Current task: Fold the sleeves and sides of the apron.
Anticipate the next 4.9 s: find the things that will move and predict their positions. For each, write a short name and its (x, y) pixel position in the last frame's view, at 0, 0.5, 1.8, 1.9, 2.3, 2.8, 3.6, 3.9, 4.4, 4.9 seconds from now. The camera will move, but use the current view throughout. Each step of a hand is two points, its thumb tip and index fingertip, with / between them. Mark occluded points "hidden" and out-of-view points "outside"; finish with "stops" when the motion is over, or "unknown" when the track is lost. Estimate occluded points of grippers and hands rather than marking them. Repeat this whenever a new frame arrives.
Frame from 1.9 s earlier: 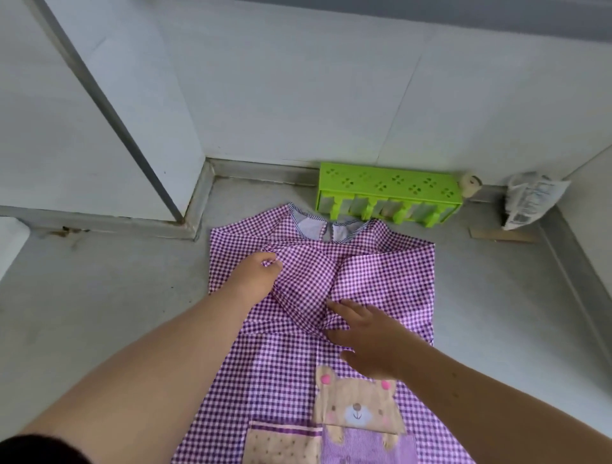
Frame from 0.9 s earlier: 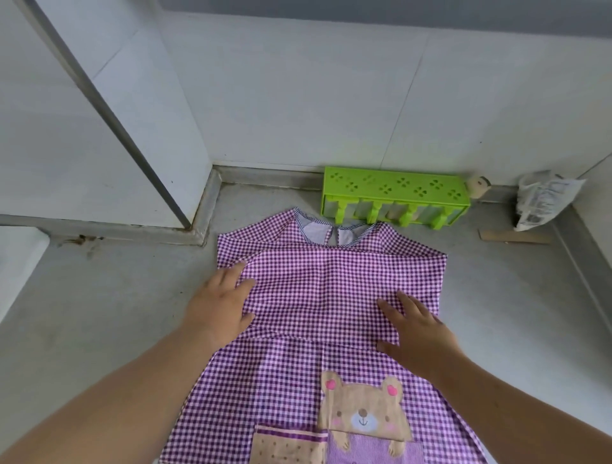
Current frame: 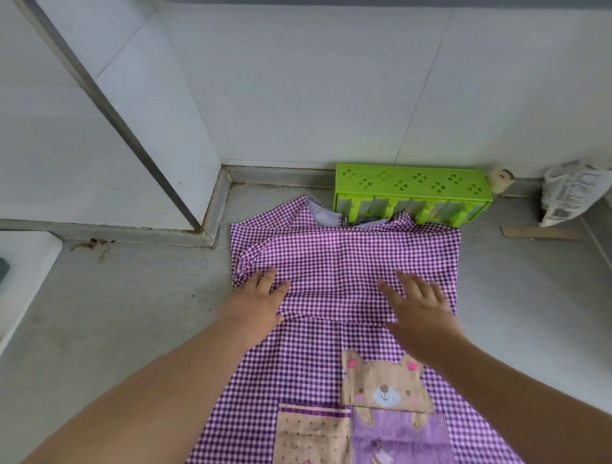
purple gingham apron: (342, 327) (336, 335) (348, 378) (348, 382) (346, 397) (346, 397) outside outside outside outside
left hand: (283, 311)/(286, 274) (266, 335)/(264, 291) outside/(200, 460) (195, 463)/(197, 442) outside (193, 448)/(183, 440) outside outside/(189, 447) outside outside
right hand: (379, 322)/(381, 272) (345, 377)/(344, 318) outside/(367, 384) outside/(371, 388) outside outside outside outside outside outside

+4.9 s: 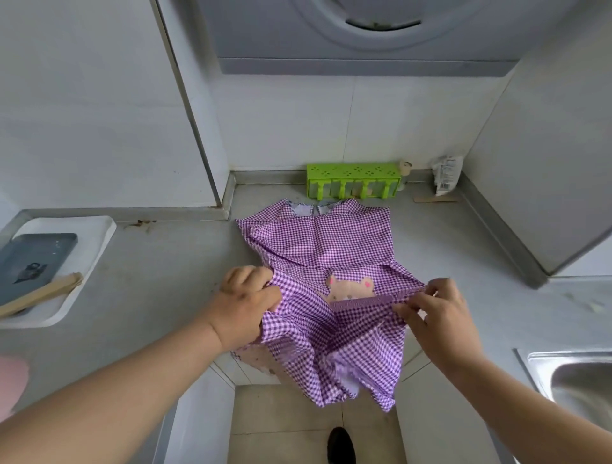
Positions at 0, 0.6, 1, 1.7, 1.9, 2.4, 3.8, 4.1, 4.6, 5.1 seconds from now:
purple gingham apron: (327, 295) (327, 292) (327, 293) (330, 288) (336, 297) (331, 293) (321, 300) (325, 273) (321, 250) (322, 257)
left hand: (260, 312)/(264, 311) (282, 313)/(296, 315) (289, 297)/(277, 308) (282, 326)/(300, 317) (301, 279)/(293, 305) (280, 326)/(282, 319) (265, 279)/(269, 283) (260, 221)/(267, 229) (241, 185)/(242, 196) (262, 223)/(241, 211)
right hand: (399, 311)/(404, 315) (397, 336)/(381, 328) (412, 285)/(405, 287) (418, 309)/(413, 315) (423, 274)/(417, 281) (419, 277)/(416, 282) (410, 275)/(393, 264) (410, 231)/(392, 216) (383, 191)/(377, 179) (368, 216)/(368, 202)

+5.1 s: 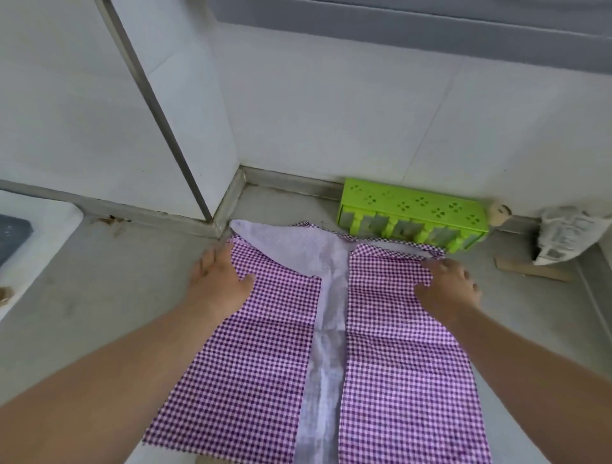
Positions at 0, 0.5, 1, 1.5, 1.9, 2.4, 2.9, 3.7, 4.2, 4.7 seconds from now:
purple gingham apron: (330, 344) (329, 351) (330, 346) (331, 346) (331, 350) (331, 362) (330, 365) (310, 451) (334, 372) (333, 360)
left hand: (254, 272)/(231, 243) (288, 338)/(285, 290) (296, 342)/(286, 288) (297, 342)/(286, 289) (294, 352)/(292, 315) outside/(270, 390) (223, 434)/(260, 405) (200, 424)/(205, 405) (254, 279)/(248, 282) (309, 348)/(315, 310)
right hand: (419, 289)/(423, 263) (337, 335)/(329, 303) (311, 303)/(310, 268) (301, 303)/(288, 270) (311, 342)/(308, 307) outside/(368, 426) outside/(368, 435) outside/(398, 460) (397, 321)/(396, 322) (384, 314)/(384, 314)

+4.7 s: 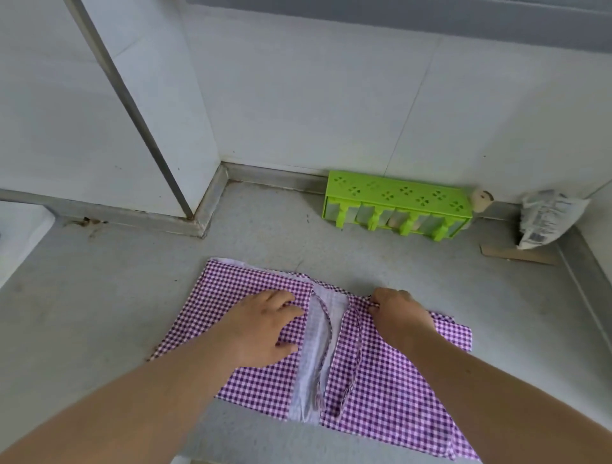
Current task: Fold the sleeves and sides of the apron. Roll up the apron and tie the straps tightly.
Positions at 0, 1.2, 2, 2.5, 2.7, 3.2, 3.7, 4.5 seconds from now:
purple gingham apron: (323, 352) (320, 354) (317, 350) (319, 348) (322, 350) (324, 349) (320, 349) (297, 348)
left hand: (298, 341)/(303, 303) (306, 356)/(329, 295) (349, 343)/(351, 290) (346, 334)/(342, 281) (343, 321)/(335, 275) (321, 252)/(297, 233) (238, 295)/(218, 268) (194, 330)/(191, 309)
right hand: (374, 303)/(373, 304) (358, 254)/(366, 237) (392, 329)/(403, 298) (368, 328)/(355, 299) (340, 308)/(338, 282) (335, 310)/(346, 258) (313, 344)/(315, 304) (321, 346)/(325, 309)

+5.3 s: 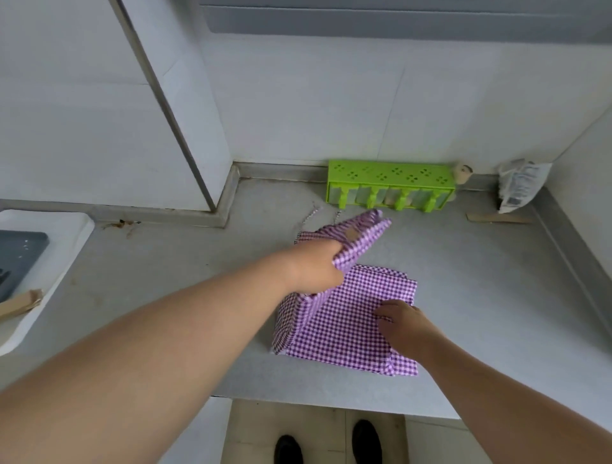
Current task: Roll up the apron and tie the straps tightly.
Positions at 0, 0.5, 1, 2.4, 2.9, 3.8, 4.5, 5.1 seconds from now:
purple gingham apron: (342, 306) (360, 315) (352, 316) (348, 316) (351, 312) (344, 307) (335, 303) (341, 304)
left hand: (340, 274)/(339, 270) (341, 333)/(342, 296) (341, 349)/(334, 285) (315, 360)/(319, 297) (298, 354)/(325, 317) (308, 296)/(304, 297) (278, 322)/(277, 293) (276, 295)/(271, 298)
right hand: (380, 316)/(372, 311) (399, 308)/(397, 290) (358, 328)/(368, 294) (354, 327)/(366, 288) (348, 373)/(351, 336) (357, 301)/(360, 285) (346, 283)/(336, 273) (347, 288)/(347, 279)

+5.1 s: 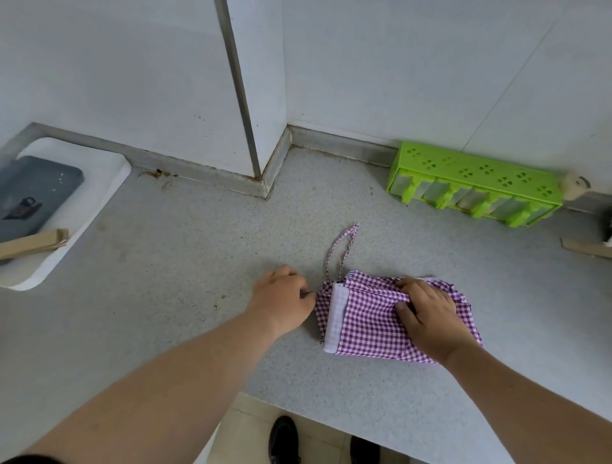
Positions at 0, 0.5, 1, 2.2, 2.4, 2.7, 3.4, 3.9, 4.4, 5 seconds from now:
purple gingham apron: (387, 318) (391, 316) (392, 318) (398, 318) (400, 318) (399, 318) (405, 319) (409, 318) stops
left hand: (312, 289)/(305, 291) (332, 295)/(330, 279) (344, 298)/(343, 293) (351, 304)/(355, 280) (353, 303)/(358, 286) (344, 285)/(344, 280) (319, 285)/(309, 291) (337, 301)/(330, 293) (331, 302)/(326, 298) (312, 274)/(324, 267)
right hand: (399, 300)/(397, 287) (399, 307)/(394, 287) (398, 308)/(395, 291) (402, 306)/(402, 296) (403, 307)/(403, 295) (403, 305)/(403, 294) (412, 305)/(412, 295) stops

